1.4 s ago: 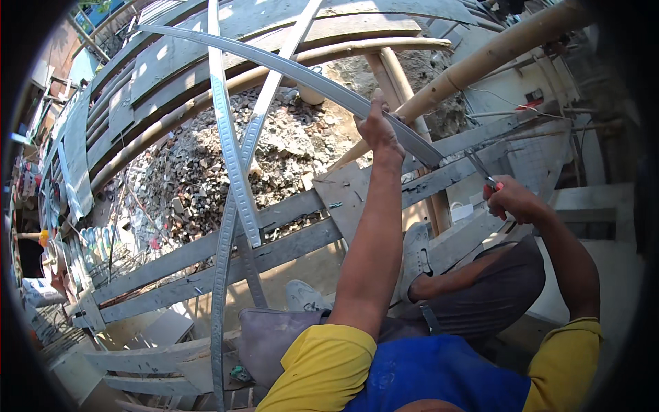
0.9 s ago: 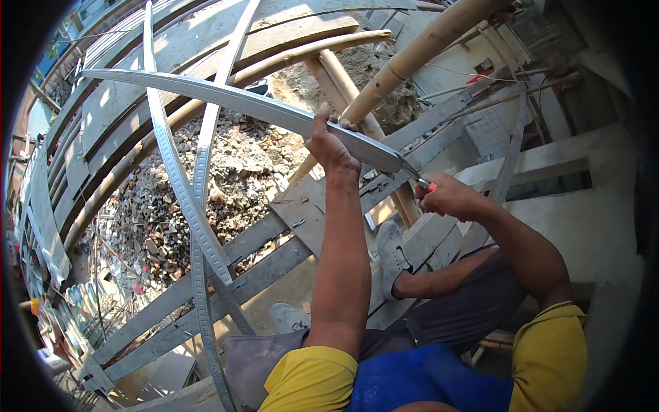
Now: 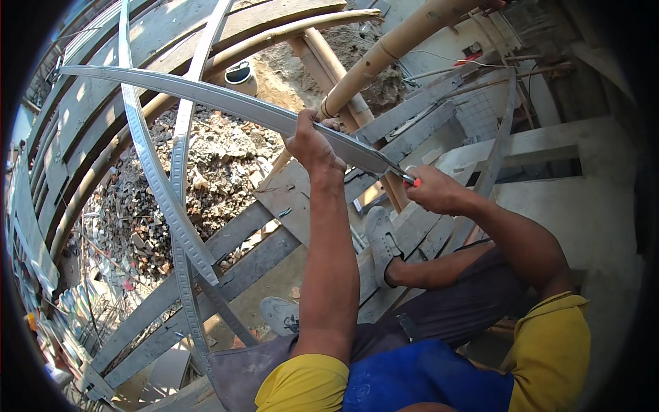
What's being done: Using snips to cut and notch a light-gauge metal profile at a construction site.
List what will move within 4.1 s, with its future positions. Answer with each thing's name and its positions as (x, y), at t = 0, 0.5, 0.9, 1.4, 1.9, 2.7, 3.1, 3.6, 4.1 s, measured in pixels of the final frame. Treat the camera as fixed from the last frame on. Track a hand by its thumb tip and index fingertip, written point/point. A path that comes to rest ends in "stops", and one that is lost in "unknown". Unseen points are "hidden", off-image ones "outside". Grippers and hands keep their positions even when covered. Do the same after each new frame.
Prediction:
long galvanized metal profile: (242, 104) (239, 106) (236, 108) (234, 112) (235, 111) (226, 113) (218, 120) (197, 129) (194, 130)
red-handled tin snips: (409, 179) (404, 179) (401, 180) (399, 183) (396, 186) (407, 187) (386, 192) (364, 200) (356, 201)
left hand: (310, 109)/(312, 116) (312, 114)/(313, 121) (314, 119)/(315, 124) (308, 121)/(311, 127) (310, 122)/(312, 129) (292, 126)/(300, 126) (278, 145)/(274, 121) (264, 156)/(264, 131) (265, 157)/(265, 136)
right hand: (410, 192)/(418, 193) (403, 192)/(408, 194) (392, 193)/(406, 199) (389, 196)/(404, 202) (386, 200)/(408, 209) (406, 207)/(418, 204) (384, 212)/(396, 204) (366, 218)/(384, 213) (355, 221)/(374, 217)

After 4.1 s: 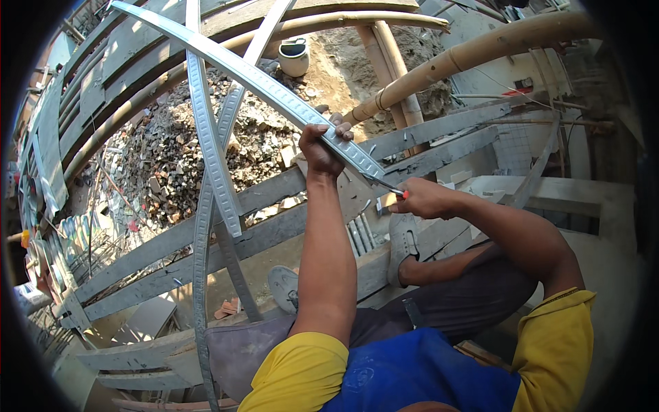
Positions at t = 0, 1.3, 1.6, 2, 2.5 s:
long galvanized metal profile: (257, 80) (264, 72) (268, 73) stops
red-handled tin snips: (396, 191) (422, 174) (424, 159) (422, 155) (431, 160)
left hand: (323, 124)/(325, 106) (336, 102)/(332, 110) (337, 101)/(327, 109) (341, 98)/(336, 107) (342, 110)/(347, 112)
right hand: (391, 209)/(409, 210) (421, 194)/(432, 194) (436, 167)/(438, 157) (436, 160)/(434, 149) (425, 176)/(443, 186)

